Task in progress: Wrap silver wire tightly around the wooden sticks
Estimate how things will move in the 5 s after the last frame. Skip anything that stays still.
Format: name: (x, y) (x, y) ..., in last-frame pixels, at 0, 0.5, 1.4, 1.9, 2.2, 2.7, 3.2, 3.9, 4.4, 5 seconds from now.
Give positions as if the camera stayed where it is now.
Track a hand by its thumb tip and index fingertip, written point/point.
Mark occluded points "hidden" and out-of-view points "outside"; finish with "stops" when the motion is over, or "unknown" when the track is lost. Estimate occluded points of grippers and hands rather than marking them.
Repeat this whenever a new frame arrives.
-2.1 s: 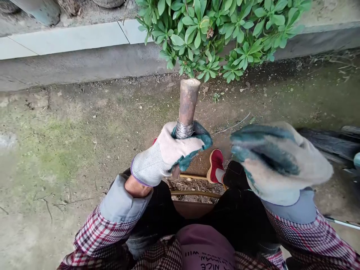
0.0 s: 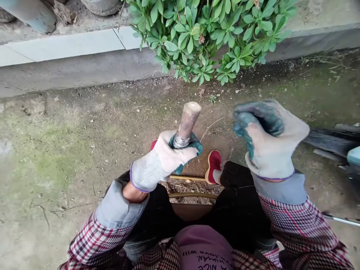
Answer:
thick wooden stick with wire wrapping: (181, 140) (190, 146) (188, 135) (178, 129) (183, 131) (156, 122) (166, 127) (170, 128) (167, 129) (172, 131)
thin silver wire: (210, 127) hidden hidden (198, 140) (196, 140) (193, 141) (191, 141) (198, 143) (194, 144) (195, 143)
left hand: (199, 151)/(193, 150) (200, 153)/(195, 155) (204, 143)/(198, 139) (197, 135)/(193, 135) (200, 136)/(194, 136) (185, 124)/(177, 126) (190, 130)/(184, 130) (192, 131)/(185, 133) (193, 131)/(184, 133) (193, 134)/(189, 136)
right hand: (237, 116)/(234, 111) (209, 134)/(211, 137) (197, 152)/(212, 158) (197, 145)/(201, 150) (194, 145)/(208, 153) (198, 142)/(203, 143) (193, 144)/(195, 144) (206, 144)/(206, 142) (202, 144)/(201, 143) (198, 145)/(200, 145)

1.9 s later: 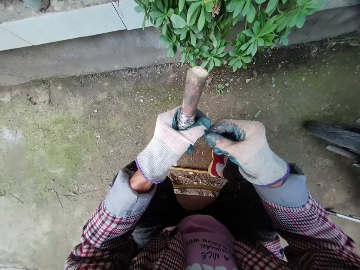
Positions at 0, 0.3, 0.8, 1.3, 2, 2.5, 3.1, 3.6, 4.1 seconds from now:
thick wooden stick with wire wrapping: (186, 119) (191, 121) (161, 110) (173, 116) (177, 118) (174, 118) (179, 121) (195, 131) (181, 146)
thin silver wire: (207, 131) (205, 132) (203, 132) (200, 132) (208, 135) (203, 136) (204, 135) hidden hidden
left hand: (207, 126)/(203, 125) (211, 128)/(203, 127) (194, 113)/(185, 115) (200, 119)/(193, 120) (202, 121)/(194, 123) (203, 121)/(193, 123) (202, 125)/(199, 126) (212, 138)/(203, 143) (204, 152)/(194, 150)
right hand: (206, 137)/(210, 143) (202, 137)/(218, 146) (208, 133)/(213, 135) (203, 135)/(204, 136) (216, 136)/(216, 134) (213, 135)/(210, 134) (207, 137)/(209, 137) (215, 135)/(217, 131) (288, 82)/(288, 91)

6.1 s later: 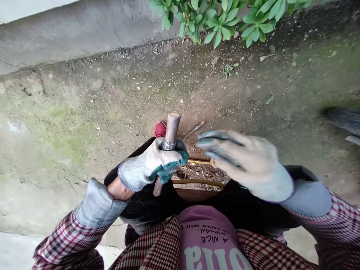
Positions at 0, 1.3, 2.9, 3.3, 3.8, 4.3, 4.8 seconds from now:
thick wooden stick with wire wrapping: (168, 149) (174, 160) (128, 138) (129, 139) (128, 148) outside outside
thin wooden stick with wire wrapping: (195, 130) (195, 130) hidden (194, 136) (187, 106) (169, 243) outside
thin silver wire: hidden hidden (147, 127) (150, 133) (139, 121) hidden hidden
left hand: (182, 160)/(178, 160) (191, 168)/(187, 167) (146, 136)/(144, 146) (139, 142)/(146, 147) (141, 140)/(142, 137) outside/(143, 259) outside
right hand: (216, 150)/(203, 142) (246, 85)/(243, 80) unknown

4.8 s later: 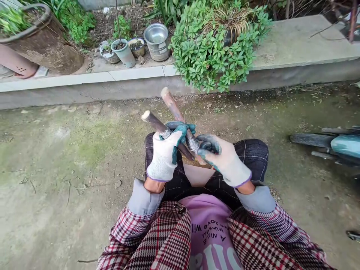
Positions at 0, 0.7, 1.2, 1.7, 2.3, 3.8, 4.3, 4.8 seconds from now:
thick wooden stick with wire wrapping: (166, 134) (170, 143) (163, 144) (171, 143) (171, 144) (183, 156) (181, 156) (179, 156)
thin wooden stick with wire wrapping: (184, 126) (184, 139) (180, 142) (189, 142) hidden (202, 147) stops
thin silver wire: hidden (185, 128) (174, 128) hidden hidden (207, 150) stops
left hand: (185, 129)/(182, 132) (187, 136)/(183, 137) (176, 135)/(174, 137) (182, 136)/(179, 137) (185, 140)/(183, 140) (202, 161)/(202, 158) (197, 160)/(196, 158) (196, 160)/(196, 158)
right hand: (197, 152)/(197, 140) (203, 157)/(193, 154) (209, 152)/(203, 152) (209, 143)/(205, 143) (211, 132)/(207, 132) (212, 152)/(207, 142) (213, 152)/(207, 144) (212, 153)/(208, 144)

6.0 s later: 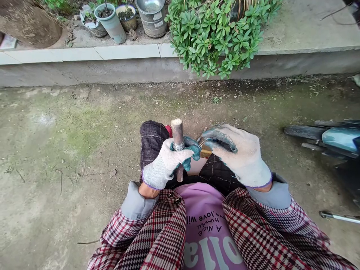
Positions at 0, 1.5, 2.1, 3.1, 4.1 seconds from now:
thick wooden stick with wire wrapping: (179, 148) (185, 149) (181, 144) (181, 143) (189, 151)
left hand: (195, 153)/(195, 151) (200, 150)/(196, 152) (199, 147)/(196, 146) (197, 146)/(197, 148) (201, 153)/(201, 145)
right hand: (208, 143)/(201, 137) (206, 145)/(206, 146) (214, 139)/(210, 136) (209, 142)/(203, 137) (205, 144)/(207, 154)

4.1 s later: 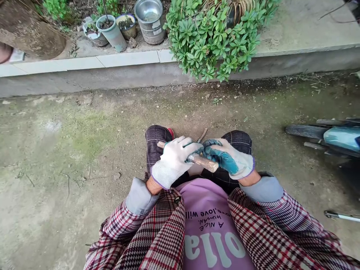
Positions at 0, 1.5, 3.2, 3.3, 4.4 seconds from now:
thick wooden stick with wire wrapping: (190, 156) (190, 164) hidden hidden (188, 157)
left hand: (201, 157)/(202, 150) (201, 170)/(196, 168) unknown
right hand: (205, 149)/(207, 158) (196, 162)/(196, 162) (207, 168)/(199, 165) (207, 168)/(199, 165) (207, 152)/(208, 157)

